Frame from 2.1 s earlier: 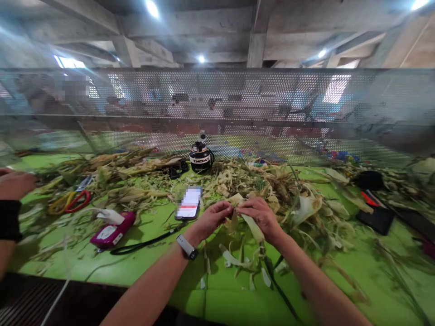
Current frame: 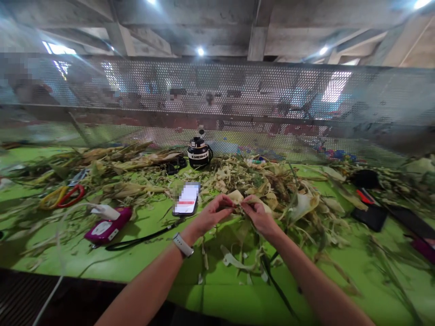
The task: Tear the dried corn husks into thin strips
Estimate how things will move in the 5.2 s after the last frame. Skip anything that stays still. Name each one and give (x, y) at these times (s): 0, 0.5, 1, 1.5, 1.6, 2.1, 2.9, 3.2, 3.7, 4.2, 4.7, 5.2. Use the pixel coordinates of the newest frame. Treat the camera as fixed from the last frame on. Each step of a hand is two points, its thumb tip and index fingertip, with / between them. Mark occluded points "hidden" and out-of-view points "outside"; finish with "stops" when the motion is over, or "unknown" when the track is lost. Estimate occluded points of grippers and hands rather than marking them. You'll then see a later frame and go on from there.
pale green dried corn husk: (238, 209) (246, 206) (246, 209) (245, 216) (245, 216) (242, 220) (243, 212) (245, 215) (245, 216) (247, 211) (245, 214) (240, 223)
right hand: (241, 203)/(244, 207) (241, 205)/(242, 208) (240, 207)/(241, 209) (237, 213)/(236, 213) (237, 213)/(235, 213) (236, 217)/(233, 216) (238, 212)/(236, 211) (239, 213)/(236, 213) (238, 211)/(235, 212) (243, 210)/(240, 208) (242, 211)/(238, 211) (238, 219)/(232, 218)

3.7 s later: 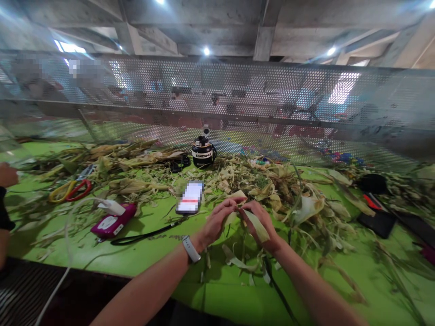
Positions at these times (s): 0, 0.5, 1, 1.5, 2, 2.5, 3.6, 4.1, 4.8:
pale green dried corn husk: (249, 216) (250, 212) (248, 215) (243, 223) (244, 221) (243, 205) (247, 210) (250, 216) (248, 216)
right hand: (241, 212)/(239, 212) (247, 211)/(243, 209) (245, 212)/(241, 212) (241, 220)/(236, 218) (242, 217)/(237, 213) (241, 205)/(241, 204) (256, 203)/(256, 196) (250, 214)/(244, 205) (256, 198)/(250, 211)

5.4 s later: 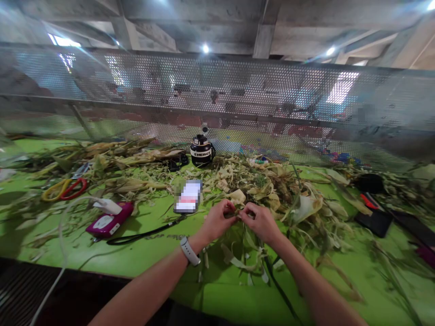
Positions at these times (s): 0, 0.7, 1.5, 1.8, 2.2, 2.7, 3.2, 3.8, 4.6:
pale green dried corn husk: (237, 216) (239, 212) (238, 210) (237, 212) (237, 210) (238, 208) (238, 210) (242, 222) (247, 238)
left hand: (239, 219)/(233, 211) (240, 218)/(235, 210) (240, 215)/(236, 208) (239, 217)/(237, 210) (237, 214)/(237, 208) (238, 216)/(236, 199) (240, 222)/(238, 198) (245, 230)/(242, 226) (250, 244)/(244, 244)
right hand: (240, 213)/(244, 220) (243, 212)/(241, 213) (244, 212)/(238, 213) (243, 212)/(240, 214) (241, 210)/(239, 212) (240, 208)/(244, 204) (243, 213)/(241, 213) stops

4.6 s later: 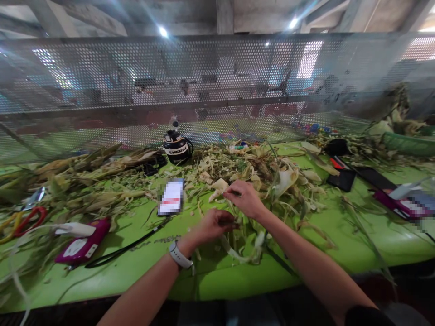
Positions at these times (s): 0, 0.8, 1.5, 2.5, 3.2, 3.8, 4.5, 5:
pale green dried corn husk: (235, 222) (229, 197) (218, 188) (223, 186) (227, 190) (221, 189) (216, 192) (228, 191)
left hand: (238, 226)/(233, 228) (233, 204)/(231, 211) (214, 195)/(216, 203) (220, 198)/(215, 190) (227, 205)/(227, 202) (221, 200)/(223, 202) (226, 208)/(226, 211) (219, 198)/(218, 205)
right hand: (222, 197)/(223, 199) (229, 182)/(229, 184) (222, 192)/(224, 199) (231, 183)/(235, 188) (230, 185)/(232, 190) (223, 190)/(226, 194) (219, 195)/(224, 205) (229, 184)/(233, 193)

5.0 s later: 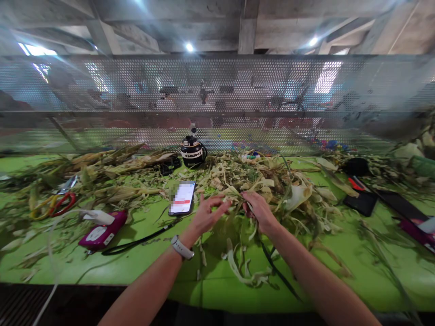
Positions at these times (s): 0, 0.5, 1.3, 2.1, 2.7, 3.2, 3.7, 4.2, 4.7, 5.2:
pale green dried corn husk: (238, 199) (236, 201) (235, 219) (226, 205) (222, 202) (227, 206) (227, 217) (233, 220) (240, 218) (236, 223)
left hand: (229, 205)/(226, 212) (229, 205)/(230, 204) (240, 217)/(225, 227) (229, 200)/(228, 210) (228, 199)/(226, 208) (238, 221)/(235, 225) unknown
right hand: (240, 193)/(243, 202) (234, 197)/(235, 205) (233, 201)/(243, 212) (237, 199)/(240, 206) (231, 212)/(235, 219) (230, 208)/(227, 204) (225, 215)/(218, 216) (229, 208)/(228, 212) (233, 201)/(238, 206) (224, 207)/(228, 213)

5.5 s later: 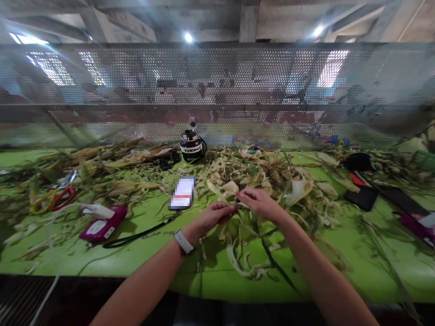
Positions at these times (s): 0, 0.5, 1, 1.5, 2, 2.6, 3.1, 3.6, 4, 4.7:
pale green dried corn husk: (233, 206) (236, 216) (222, 202) (223, 198) (219, 196) (218, 203) (216, 203) (232, 200) (234, 200) (223, 209)
left hand: (239, 208)/(237, 219) (240, 214)/(236, 219) (228, 195)/(234, 197) (227, 195)/(228, 200) (224, 192)/(223, 200) (228, 195)/(227, 204) (222, 193)/(224, 200) (231, 198)/(232, 207) (231, 199)/(232, 209) (231, 210)/(227, 189)
right hand: (236, 197)/(239, 203) (233, 198)/(236, 203) (231, 208)/(239, 214) (241, 196)/(244, 204) (235, 201)/(239, 198) (232, 205)/(233, 208) (226, 213)/(228, 215) (239, 192)/(241, 200) (235, 196)/(237, 204) (223, 213)/(220, 212)

